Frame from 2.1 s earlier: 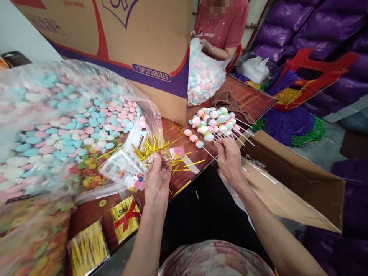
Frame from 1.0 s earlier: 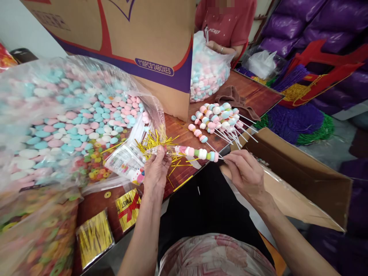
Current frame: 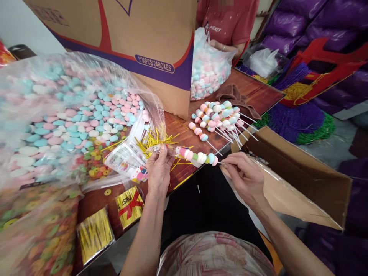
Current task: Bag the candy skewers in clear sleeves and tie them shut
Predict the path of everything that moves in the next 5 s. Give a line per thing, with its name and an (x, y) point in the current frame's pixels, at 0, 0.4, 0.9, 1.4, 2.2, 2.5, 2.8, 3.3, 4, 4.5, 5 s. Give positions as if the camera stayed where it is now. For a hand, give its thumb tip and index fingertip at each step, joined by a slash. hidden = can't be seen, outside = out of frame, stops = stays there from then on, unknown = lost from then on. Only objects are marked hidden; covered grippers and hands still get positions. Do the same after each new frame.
pastel candy skewer with green rings: (202, 158) (199, 155) (193, 160) (190, 158) (185, 160) (186, 163) (186, 162) (186, 161) (188, 166) (184, 163) (181, 162)
clear printed candy sleeve: (168, 150) (171, 151) (172, 155) (174, 152) (176, 152) (174, 154) (174, 153) (174, 153) (176, 158) (173, 155) (173, 153)
left hand: (166, 144)/(165, 148) (172, 145)/(170, 147) (172, 148)/(170, 151) (185, 151)/(183, 150) (188, 152)/(190, 152) (173, 147)/(180, 149) (176, 148)/(185, 150) (180, 150)/(192, 154) (175, 149)/(197, 157) (182, 152)/(196, 157) (175, 143)/(183, 150)
right hand: (227, 163)/(223, 164) (221, 163)/(217, 165) (216, 164)/(211, 167) (214, 167)/(204, 167) (205, 170)/(197, 168) (204, 173)/(199, 176) (201, 173)/(198, 178) (206, 170)/(201, 174) (208, 173)/(208, 181) (203, 173)/(196, 177) (195, 174)/(192, 180)

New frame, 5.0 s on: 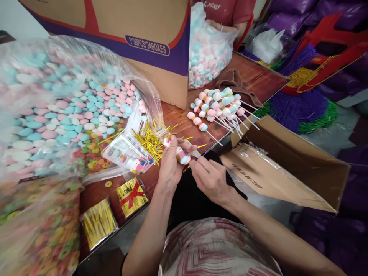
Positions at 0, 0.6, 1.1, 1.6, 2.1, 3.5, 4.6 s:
pastel candy skewer with green rings: (179, 152) (176, 151) (177, 152) (171, 150) (177, 144) (170, 143) (143, 146)
clear printed candy sleeve: (170, 143) (168, 145) (170, 148) (168, 147) (173, 140) (168, 140) (142, 144)
left hand: (172, 133)/(180, 140) (173, 136)/(181, 143) (173, 137)/(185, 145) (169, 136)/(176, 143) (190, 147)/(193, 147) (182, 151)/(188, 153) (150, 158)/(151, 160)
right hand: (193, 163)/(191, 169) (188, 159)/(188, 159) (188, 157)/(190, 164) (191, 165)/(191, 172) (189, 160)/(185, 162) (178, 162)/(182, 173) (174, 158)/(176, 161)

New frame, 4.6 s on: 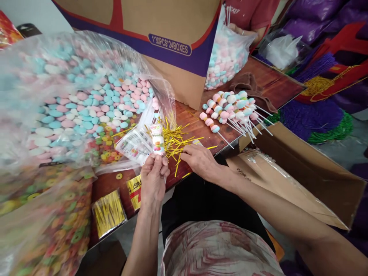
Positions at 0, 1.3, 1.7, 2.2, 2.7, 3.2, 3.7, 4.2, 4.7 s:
pastel candy skewer with green rings: (158, 141) (180, 136) (187, 136) (194, 137) (190, 136) (196, 133) (206, 145) (265, 132) hidden
clear printed candy sleeve: (158, 139) (180, 134) (188, 134) (195, 134) (190, 133) (195, 130) (205, 143) (266, 130) hidden
gold twist tie: (178, 163) (189, 148) (190, 148) (192, 152) (194, 153) (202, 154) (216, 151) (257, 156) hidden
left hand: (165, 154)/(164, 155) (179, 150)/(178, 155) (184, 148)/(182, 157) (191, 149)/(189, 151) (191, 150)/(188, 150) (199, 149)/(196, 148) (203, 147)/(211, 158) (167, 154)/(166, 151) (150, 149)/(148, 153)
right hand: (185, 156)/(186, 159) (186, 152)/(187, 156) (187, 152)/(188, 156) (194, 152)/(199, 157) (200, 151)/(192, 152) (202, 152)/(195, 154) (215, 149)/(212, 152) (257, 159)/(258, 163) (243, 149)/(240, 147)

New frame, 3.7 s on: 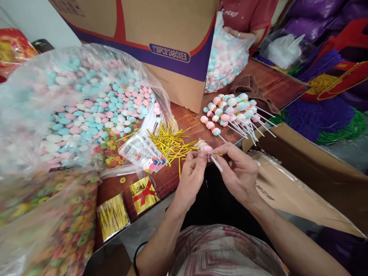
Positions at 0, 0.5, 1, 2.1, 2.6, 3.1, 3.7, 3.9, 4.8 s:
pastel candy skewer with green rings: (205, 149) (266, 135) hidden hidden hidden hidden hidden hidden hidden
clear printed candy sleeve: (204, 147) (267, 133) hidden hidden hidden hidden hidden hidden hidden
gold twist tie: (216, 155) (259, 159) hidden hidden hidden hidden hidden hidden hidden
pastel candy skewer with orange rings: (210, 125) (210, 125) (210, 125) (210, 125) (210, 125) (210, 125) (210, 125) (210, 124) (211, 147)
clear printed candy sleeve: hidden hidden (143, 151) (187, 147) (189, 149) (190, 151) (184, 146) (179, 144) (177, 142)
left hand: (202, 151)/(211, 162) (168, 158)/(167, 155) (151, 154)/(150, 157) (197, 149)/(193, 149) (192, 147)/(189, 148) (186, 146)/(184, 148) (173, 142)/(176, 146) (168, 140)/(174, 146) (170, 136)/(172, 140)
right hand: (214, 153)/(211, 156) (258, 162)/(260, 166) (244, 152)/(241, 150) (207, 143)/(213, 159) (208, 142)/(211, 158) (209, 140)/(214, 158) (219, 138)/(219, 141) (221, 136)/(221, 137) (238, 152)/(233, 153)

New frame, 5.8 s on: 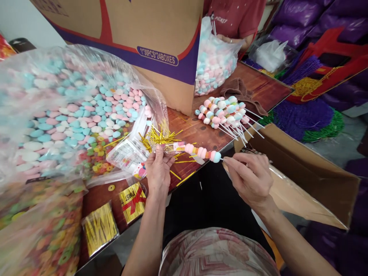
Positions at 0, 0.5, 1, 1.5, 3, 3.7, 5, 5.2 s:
pastel candy skewer with orange rings: (202, 153) (199, 157) (195, 157) (191, 158) (163, 156) (140, 155) (178, 146) (179, 147)
clear printed candy sleeve: (168, 148) (168, 150) (173, 150) (174, 149) (161, 152) (142, 151) (180, 142) (181, 143)
gold twist tie: hidden hidden hidden hidden hidden (167, 142) (180, 160) (181, 164)
left hand: (162, 143)/(164, 147) (161, 143)/(162, 148) (170, 144)/(171, 147) (173, 145)/(176, 149) (177, 170)/(183, 165) (150, 166)/(146, 171) (178, 155)/(174, 162) (179, 161)/(172, 168)
right hand: (230, 160)/(226, 161) (228, 167)/(221, 168) (219, 164)/(214, 164) (212, 164)/(208, 169) (180, 172)/(185, 179) (171, 148)/(168, 149) (179, 160)/(184, 163) (182, 163)/(187, 164)

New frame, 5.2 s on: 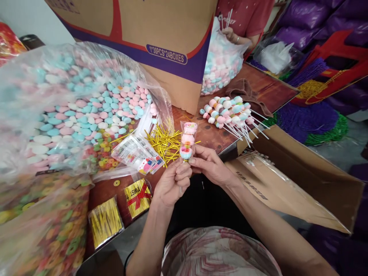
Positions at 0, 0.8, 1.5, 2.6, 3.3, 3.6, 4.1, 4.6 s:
pastel candy skewer with orange rings: (187, 143) (185, 140) (193, 141) (293, 141) hidden hidden hidden hidden
clear printed candy sleeve: (187, 140) (185, 138) (194, 138) (295, 139) hidden hidden hidden hidden
gold twist tie: (186, 161) (190, 157) (199, 156) hidden hidden hidden hidden hidden
clear printed candy sleeve: hidden hidden hidden (138, 155) (194, 153) (199, 151) (196, 147) (188, 144)
left hand: (185, 158)/(177, 165) (188, 155)/(184, 158) (189, 148)/(196, 152) (141, 160)/(137, 159) (190, 154)/(190, 162) (193, 146)/(195, 144) (194, 142)/(190, 144) (184, 141)/(180, 144)
right hand: (188, 160)/(192, 161) (194, 155)/(194, 159) (198, 156)/(195, 161) (292, 145)/(284, 146) (193, 151)/(194, 156) (203, 147)/(207, 157) (204, 143)/(209, 159) (227, 126)/(224, 126)

